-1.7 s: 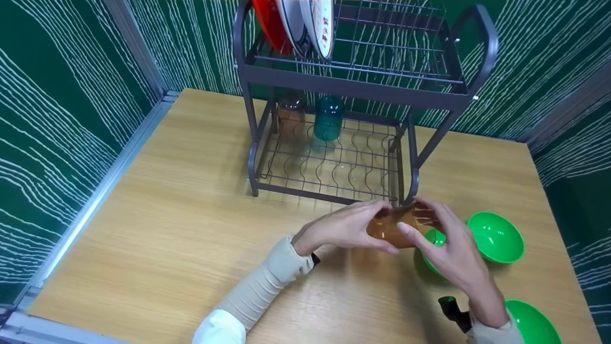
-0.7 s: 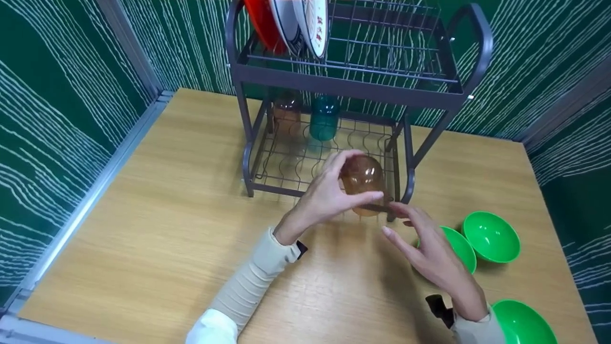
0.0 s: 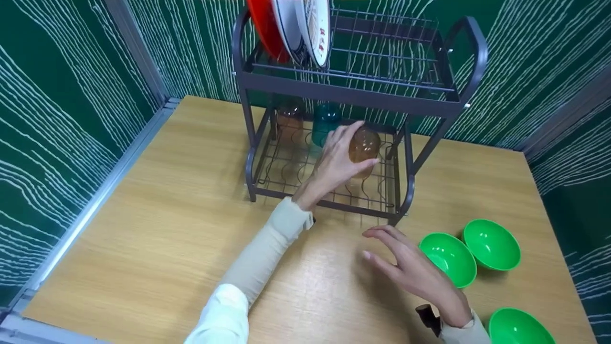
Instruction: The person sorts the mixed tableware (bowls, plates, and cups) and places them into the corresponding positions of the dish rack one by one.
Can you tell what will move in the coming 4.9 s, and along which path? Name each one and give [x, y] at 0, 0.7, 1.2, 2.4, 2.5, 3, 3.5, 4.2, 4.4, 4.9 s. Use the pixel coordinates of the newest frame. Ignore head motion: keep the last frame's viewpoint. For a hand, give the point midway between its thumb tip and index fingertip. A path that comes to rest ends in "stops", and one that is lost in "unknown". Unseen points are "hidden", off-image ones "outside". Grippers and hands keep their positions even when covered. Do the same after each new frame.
amber translucent cup: [364, 152] [373, 132] [375, 130] [376, 128] [377, 128] [373, 130] stops
left hand: [382, 140] [391, 120] [393, 115] [390, 111] [391, 109] [404, 117] [409, 149] [386, 182] [385, 191] [386, 200]
right hand: [375, 243] [369, 253] [365, 258] [364, 265] [363, 267] [355, 278] [360, 269] [370, 253] [373, 252] [389, 242]

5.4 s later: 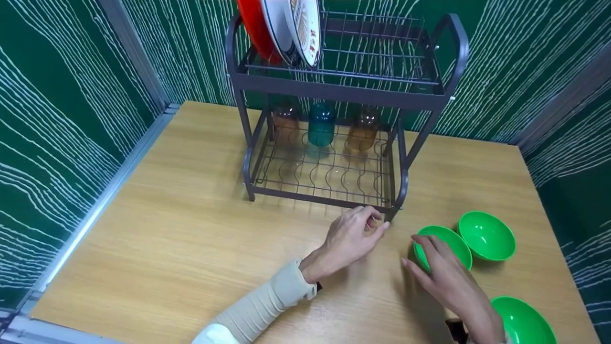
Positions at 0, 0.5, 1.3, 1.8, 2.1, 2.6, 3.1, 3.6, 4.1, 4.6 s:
green plastic bowl: [443, 249] [443, 249] [423, 245] [414, 245] [411, 245] [400, 245] [368, 228] [331, 192] [308, 174] [295, 163]
left hand: [397, 221] [401, 231] [405, 232] [408, 231] [407, 232] [406, 229] [374, 206] [337, 172] [315, 159] [306, 151]
right hand: [420, 246] [429, 263] [423, 261] [414, 265] [410, 266] [399, 265] [404, 260] [399, 260] stops

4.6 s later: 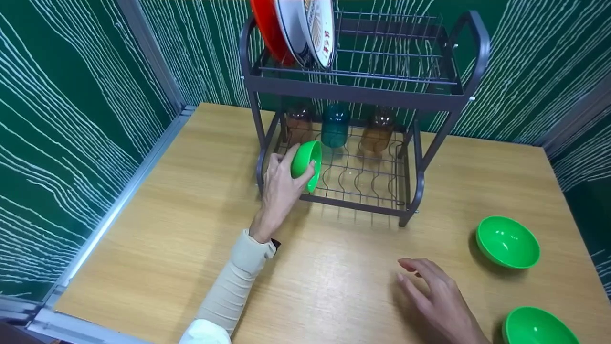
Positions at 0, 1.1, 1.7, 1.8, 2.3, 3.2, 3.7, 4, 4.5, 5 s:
green plastic bowl: [307, 165] [293, 155] [287, 153] [288, 155] [290, 156] [288, 160] stops
left hand: [319, 153] [309, 148] [304, 148] [304, 149] [302, 149] [293, 150] [293, 150] [307, 157] [349, 178] [374, 201]
right hand: [411, 266] [411, 268] [411, 268] [411, 269] [411, 268] [408, 272] [407, 273] [408, 274] [414, 270] [443, 267]

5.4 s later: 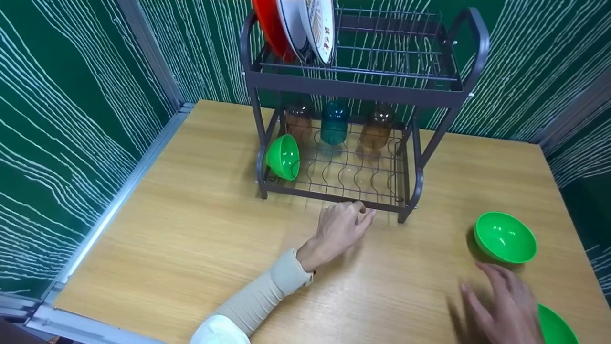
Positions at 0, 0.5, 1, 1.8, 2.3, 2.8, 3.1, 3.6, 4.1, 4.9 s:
green plastic bowl: [552, 328] [531, 322] [528, 319] [482, 274] [444, 249] [407, 227] [399, 222] [389, 220] [372, 212] [325, 172]
left hand: [382, 211] [381, 214] [379, 215] [384, 215] [387, 213] [401, 214] [399, 213] [396, 210] [381, 195] [334, 157]
right hand: [484, 272] [525, 302] [524, 311] [480, 262] [437, 238] [404, 219] [397, 217] [391, 213] [388, 213] [383, 222]

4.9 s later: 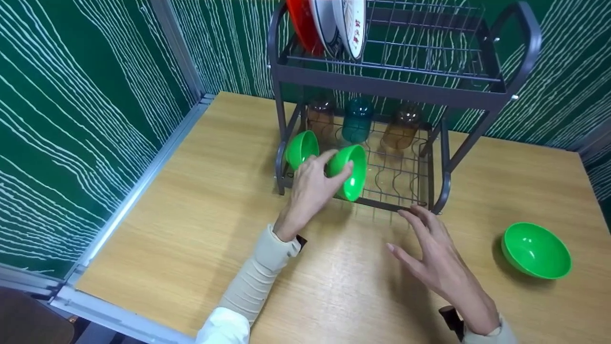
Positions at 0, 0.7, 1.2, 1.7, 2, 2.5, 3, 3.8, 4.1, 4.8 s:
green plastic bowl: [348, 172] [329, 148] [329, 151] [326, 151] [325, 151] [324, 154] stops
left hand: [357, 157] [345, 143] [347, 148] [339, 147] [334, 147] [330, 145] [334, 140] [343, 152] [366, 170] [388, 191]
right hand: [405, 227] [403, 232] [403, 233] [402, 235] [402, 236] [402, 239] [404, 239] [456, 240] [477, 240] [542, 236]

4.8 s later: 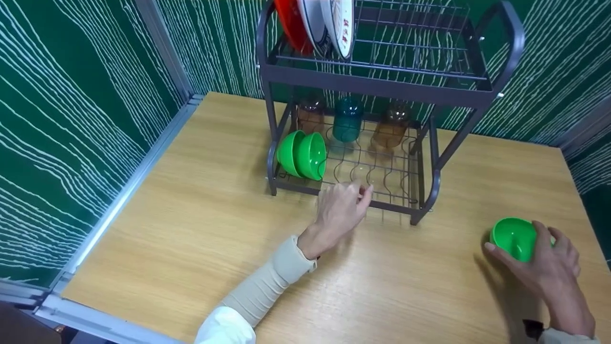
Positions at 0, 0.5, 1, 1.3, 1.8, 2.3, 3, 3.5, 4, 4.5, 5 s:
green plastic bowl: [518, 241] [516, 238] [490, 246] [460, 248] [426, 242] [411, 228] [396, 213] [390, 205] [381, 196] [368, 186] [355, 175]
left hand: [380, 190] [387, 198] [392, 207] [398, 212] [409, 212] [416, 212] [405, 194] [400, 188] [393, 182] [381, 173] [368, 162]
right hand: [528, 230] [530, 231] [502, 237] [471, 239] [435, 233] [421, 221] [409, 206] [408, 207] [410, 208] [408, 213] [406, 215]

